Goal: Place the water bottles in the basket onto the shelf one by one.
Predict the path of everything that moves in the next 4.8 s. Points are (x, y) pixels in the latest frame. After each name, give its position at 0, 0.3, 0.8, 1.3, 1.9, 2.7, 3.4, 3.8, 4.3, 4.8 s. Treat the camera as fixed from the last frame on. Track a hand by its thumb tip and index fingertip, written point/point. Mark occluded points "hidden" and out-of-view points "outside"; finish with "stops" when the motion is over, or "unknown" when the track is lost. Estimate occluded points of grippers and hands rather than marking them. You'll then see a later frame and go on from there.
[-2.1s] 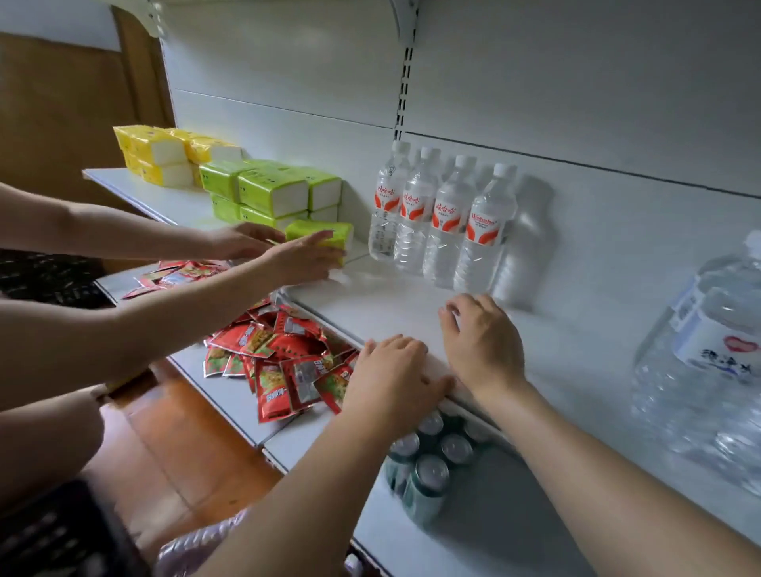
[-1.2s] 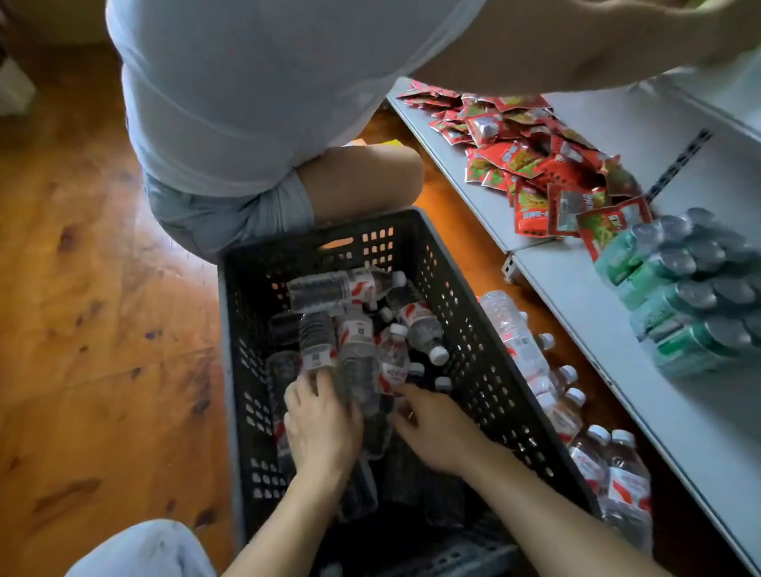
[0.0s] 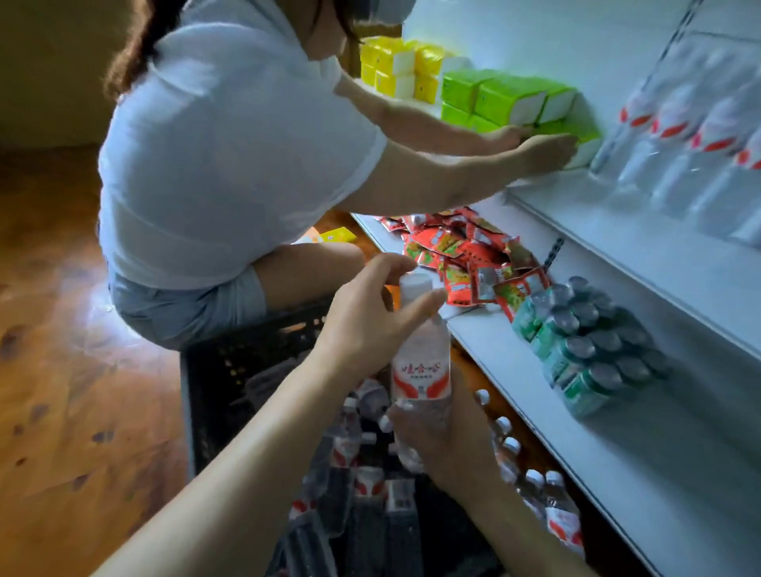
clear water bottle with red label: (421, 371) (572, 313) outside outside outside outside stops
clear water bottle with red label: (372, 399) (372, 399) (372, 399) (372, 399) (372, 399) (372, 399) (372, 399) (362, 382) (423, 361) (597, 280)
left hand: (446, 290)/(421, 272) (679, 237)/(621, 227) (706, 308)/(697, 304) (725, 315)/(703, 279) (725, 319)/(703, 281) (539, 314)/(537, 301) (355, 428)/(354, 407) (353, 415)/(345, 393) (433, 400)/(423, 354) (625, 283)/(573, 258)
right hand: (388, 410)/(419, 353) (575, 336)/(602, 288) outside outside outside (600, 276)/(605, 263) (371, 422)/(391, 395) (375, 398)/(384, 393) (442, 327)/(433, 317) (594, 344)/(619, 275)

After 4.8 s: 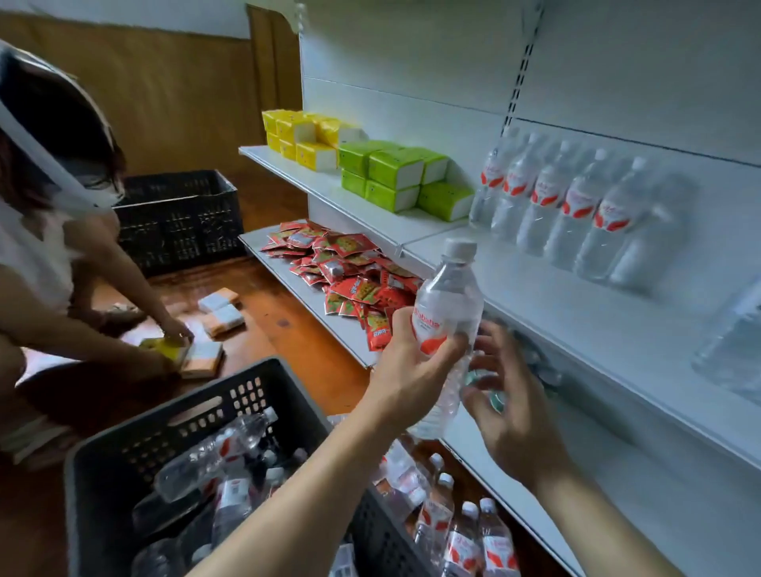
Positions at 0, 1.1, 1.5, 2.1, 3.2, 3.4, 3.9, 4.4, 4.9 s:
clear water bottle with red label: (442, 335) (653, 246) (652, 231) (622, 228) stops
clear water bottle with red label: (233, 502) hidden hidden hidden (219, 526) (222, 527) (242, 519) (347, 352) (496, 206)
left hand: (472, 331)/(438, 310) (593, 339)/(567, 321) (594, 343)/(565, 309) (582, 329)/(552, 286) (244, 538)/(215, 547) (238, 531)/(225, 558) (284, 544)/(242, 515) (377, 376)/(361, 355) (493, 259)/(468, 239)
right hand: (461, 385)/(472, 322) (624, 278)/(681, 252) (631, 263)/(676, 245) (606, 281)/(628, 270) outside/(244, 523) (248, 537)/(254, 519) (242, 512)/(267, 509) (356, 370)/(356, 352) (479, 237)/(501, 225)

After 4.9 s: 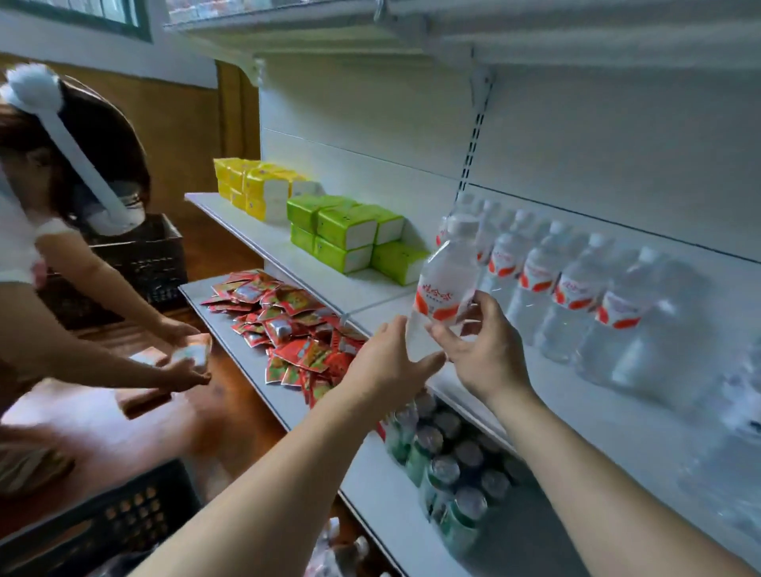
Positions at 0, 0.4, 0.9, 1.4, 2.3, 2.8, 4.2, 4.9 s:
clear water bottle with red label: (444, 289) (439, 271) (435, 246) (437, 244) (431, 246) stops
clear water bottle with red label: outside outside outside outside outside outside (417, 366) (466, 271)
left hand: (443, 349)/(417, 318) (428, 353)/(410, 347) (429, 359)/(412, 341) (430, 359)/(411, 344) (229, 543)/(224, 545) outside (390, 341)/(406, 364) (452, 373)/(413, 360)
right hand: (427, 320)/(454, 306) (428, 282)/(447, 279) (420, 259)/(453, 249) (423, 263)/(451, 253) (264, 513)/(268, 488) outside (393, 419)/(455, 338) (450, 305)/(494, 269)

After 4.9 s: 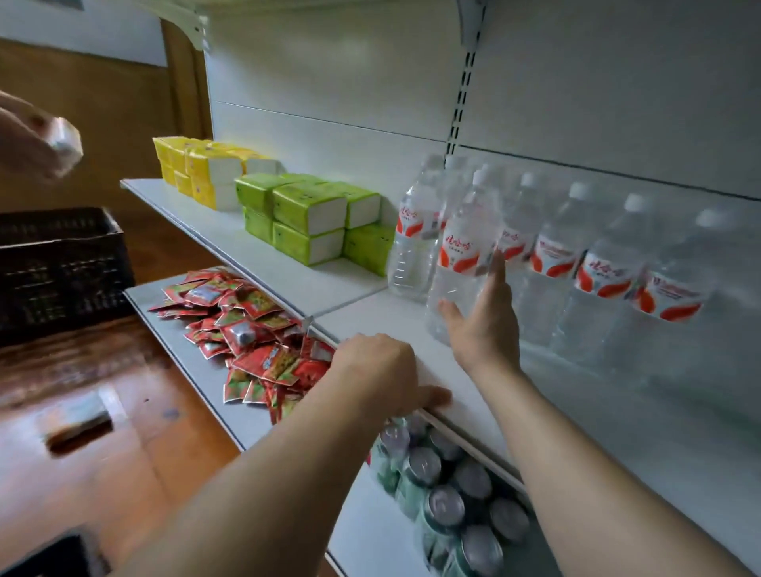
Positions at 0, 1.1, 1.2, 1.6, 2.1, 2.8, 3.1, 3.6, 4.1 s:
clear water bottle with red label: (464, 253) (448, 237) stops
clear water bottle with red label: outside outside outside outside outside outside outside (453, 455) (517, 295)
left hand: (453, 392)/(399, 374) (441, 393)/(407, 356) (417, 412)/(399, 363) outside outside outside outside (431, 427)/(421, 406) (448, 412)/(448, 403)
right hand: (445, 298)/(500, 249) (446, 325)/(457, 304) (440, 343)/(445, 321) outside outside outside outside (403, 529)/(503, 371) (484, 333)/(559, 277)

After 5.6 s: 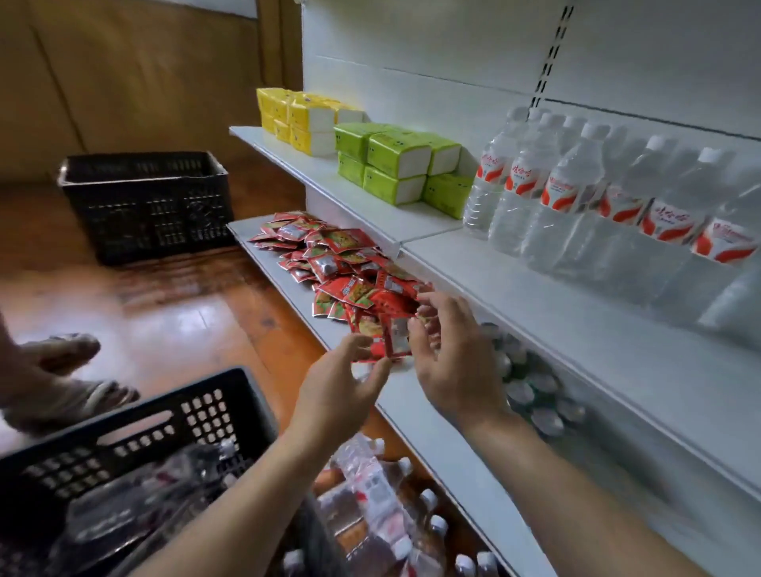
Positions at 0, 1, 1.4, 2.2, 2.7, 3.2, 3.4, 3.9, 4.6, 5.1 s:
clear water bottle with red label: hidden outside outside (496, 364) (630, 248) (612, 219) (608, 216) (597, 215) stops
left hand: (391, 360)/(377, 342) outside outside (478, 325)/(505, 341) (564, 327)/(553, 322) (585, 347)/(549, 325) (587, 348)/(544, 327) (589, 346)/(547, 326) (347, 418)/(344, 406) outside
right hand: (413, 318)/(416, 297) outside outside (467, 423)/(521, 334) (600, 288)/(694, 234) (583, 254)/(651, 222) (580, 255)/(643, 221) (573, 264)/(626, 241) (377, 400)/(388, 368) outside

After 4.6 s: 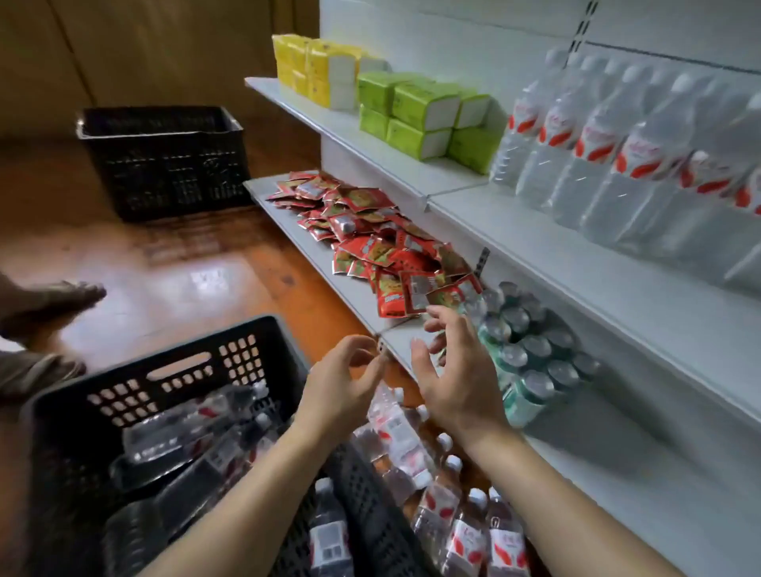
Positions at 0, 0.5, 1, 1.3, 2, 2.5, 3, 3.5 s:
clear water bottle with red label: (134, 538) (134, 538) (120, 569) (155, 576) (316, 441) (544, 308) (740, 197) (697, 187)
left hand: (384, 355)/(379, 345) (167, 557)/(178, 546) (132, 558)/(132, 529) (126, 559)/(144, 525) (347, 474)/(333, 406) (595, 306)/(536, 279) (706, 198)/(680, 219) (623, 297)/(611, 277)
right hand: (413, 338)/(424, 309) outside/(234, 562) outside outside (338, 455)/(338, 391) (527, 379)/(578, 301) (666, 253)/(743, 216) (649, 230)/(718, 208)

